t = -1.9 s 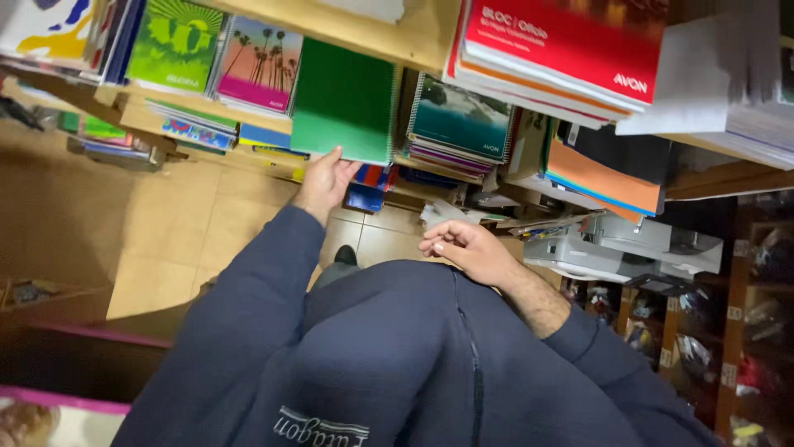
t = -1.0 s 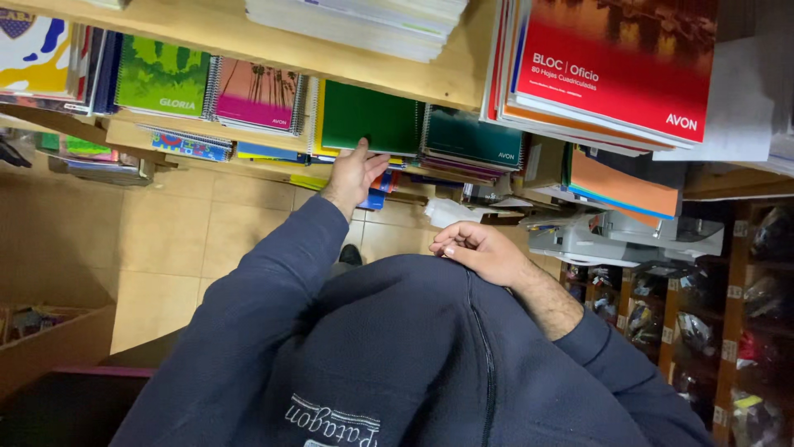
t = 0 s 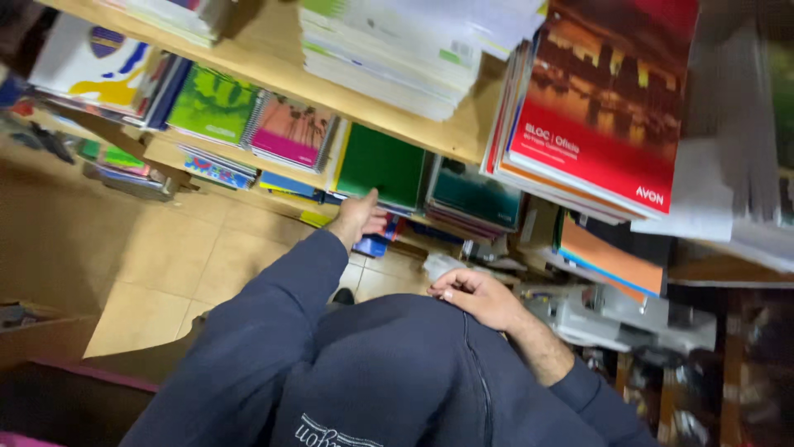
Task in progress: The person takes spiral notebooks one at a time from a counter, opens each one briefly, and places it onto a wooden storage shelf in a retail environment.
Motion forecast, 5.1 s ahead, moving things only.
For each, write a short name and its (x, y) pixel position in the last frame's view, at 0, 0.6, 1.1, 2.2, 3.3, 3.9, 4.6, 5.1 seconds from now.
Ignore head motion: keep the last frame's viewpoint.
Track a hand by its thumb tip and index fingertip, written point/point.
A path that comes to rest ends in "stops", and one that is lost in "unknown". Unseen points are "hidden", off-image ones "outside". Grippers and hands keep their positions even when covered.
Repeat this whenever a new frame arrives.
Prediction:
green spiral notebook: (382, 164) (401, 168) stops
left hand: (377, 188)/(377, 202) (371, 290)/(378, 285) outside outside outside outside outside outside
right hand: (444, 295)/(434, 287) (473, 301)/(463, 300) (470, 413)/(466, 419) outside outside outside outside outside

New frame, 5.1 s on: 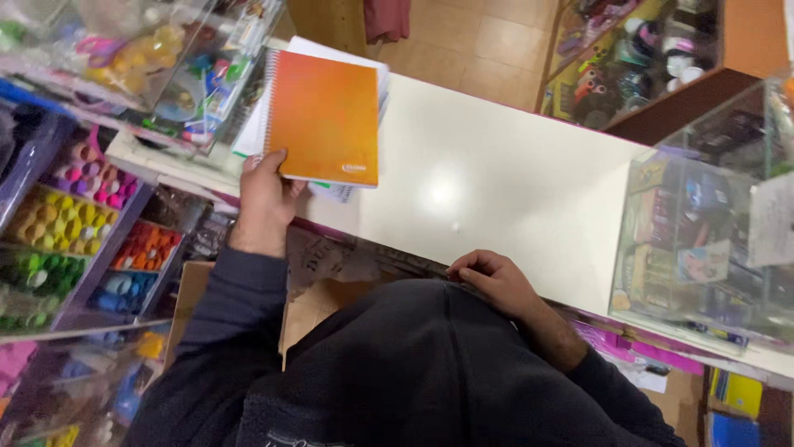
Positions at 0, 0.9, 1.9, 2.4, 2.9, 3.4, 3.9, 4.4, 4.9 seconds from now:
orange spiral notebook: (323, 118) (482, 223) (441, 224) (435, 224) (468, 254) (505, 326) outside outside outside
left hand: (285, 145)/(270, 151) (454, 246)/(446, 239) (424, 272)/(407, 254) (413, 271)/(401, 263) (417, 285)/(420, 262) (468, 293)/(479, 301) outside outside outside
right hand: (460, 270)/(452, 266) (507, 279)/(514, 265) (500, 262)/(466, 251) (547, 279)/(520, 269) (493, 283)/(493, 272) (528, 393)/(533, 370) outside outside outside

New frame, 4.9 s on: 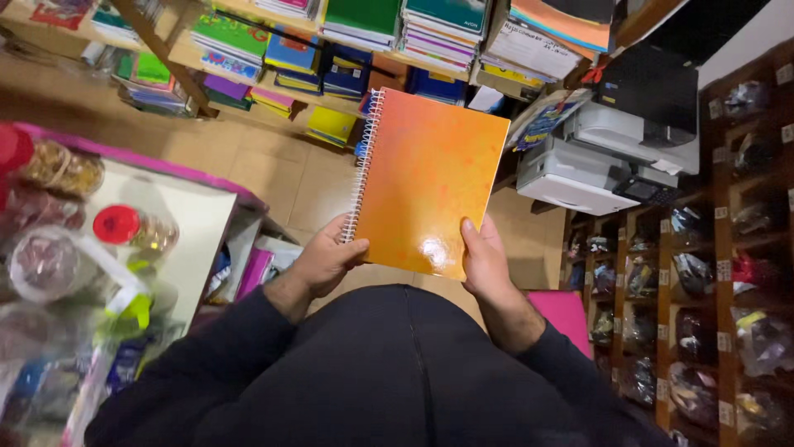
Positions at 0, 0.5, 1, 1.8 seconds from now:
orange spiral notebook: (427, 184) (397, 76) (336, 10) (359, 15)
left hand: (371, 241)/(370, 216) (364, 124)/(357, 104) (311, 48)/(301, 32) (334, 20)/(325, 14)
right hand: (466, 218)/(463, 205) (439, 131)/(436, 112) (433, 88)/(422, 82) (417, 60)/(414, 56)

